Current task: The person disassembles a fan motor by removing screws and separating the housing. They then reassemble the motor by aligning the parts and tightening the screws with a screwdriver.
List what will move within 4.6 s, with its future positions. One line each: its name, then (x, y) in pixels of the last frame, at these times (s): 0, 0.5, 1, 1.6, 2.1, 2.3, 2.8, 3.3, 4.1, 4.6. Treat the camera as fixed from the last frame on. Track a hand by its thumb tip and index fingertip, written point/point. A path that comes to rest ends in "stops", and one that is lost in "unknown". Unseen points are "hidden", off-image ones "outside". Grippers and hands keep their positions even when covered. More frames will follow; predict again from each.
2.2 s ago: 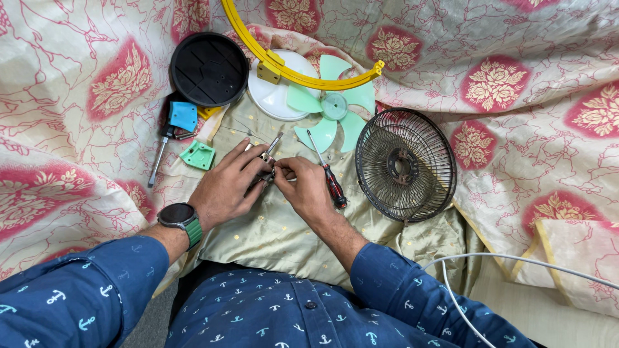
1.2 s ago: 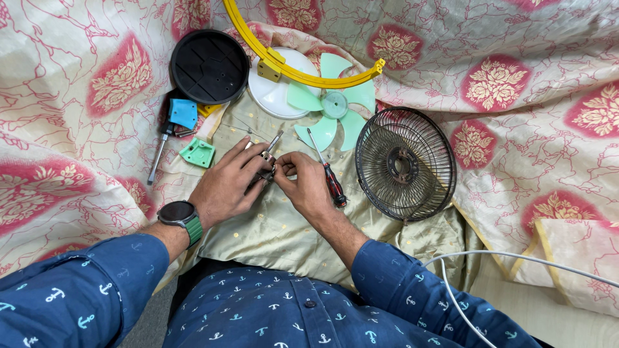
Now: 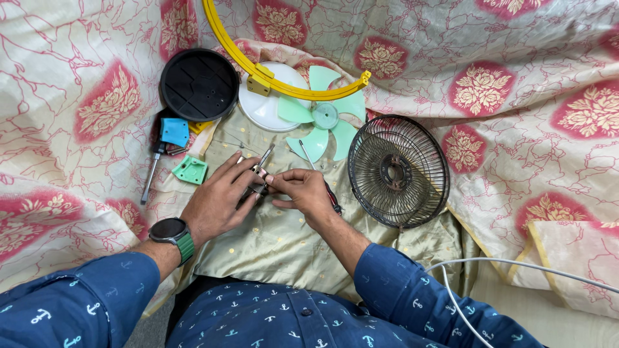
small metal fan motor: (257, 180) (260, 180) (262, 179) (261, 172) (258, 170) (256, 173) (259, 173) (258, 172) (255, 164) (259, 172)
left hand: (255, 196)/(258, 178) (257, 197)/(260, 179) (257, 197)/(260, 179) (257, 188)/(262, 173) (255, 187)/(260, 170) (254, 189)/(258, 172) (254, 192)/(263, 172) (252, 191)/(265, 176) (251, 190)/(247, 182) (246, 192)/(275, 165)

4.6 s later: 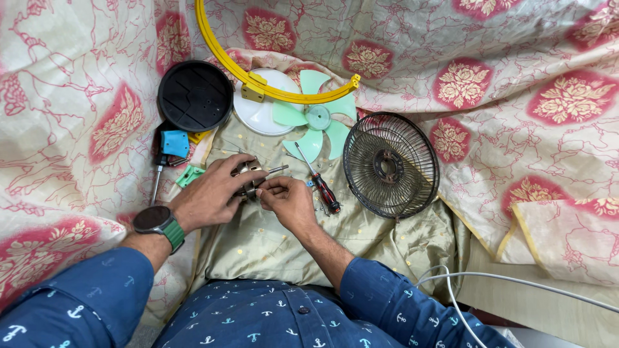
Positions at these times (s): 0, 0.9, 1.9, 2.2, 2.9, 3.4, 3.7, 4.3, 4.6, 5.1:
small metal fan motor: (249, 180) (255, 183) (249, 175) (249, 176) (255, 184) (258, 196) stops
left hand: (237, 200)/(263, 172) (249, 201)/(266, 170) (267, 186)/(239, 165) (267, 185)/(240, 166) (270, 192)/(237, 177) (260, 174)/(258, 169) (261, 169)/(262, 168) (257, 170)/(251, 172) stops
right hand: (259, 192)/(262, 189) (270, 186)/(269, 185) (272, 180)/(274, 178) (271, 181)/(272, 180) (283, 183)/(284, 183) (272, 172)/(267, 168) (270, 169)/(267, 164) (304, 185)/(308, 172) (320, 202)/(325, 182) (323, 205)/(328, 187)

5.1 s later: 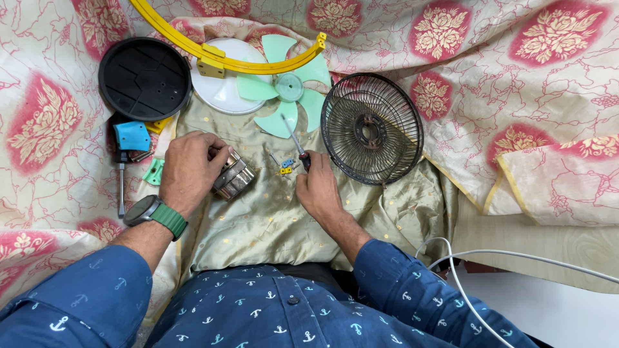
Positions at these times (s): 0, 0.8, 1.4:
red and black handled screwdriver: (304, 157) (284, 194) (280, 198)
right hand: (306, 176)/(309, 156) (286, 203)/(276, 193) (284, 207)/(274, 199)

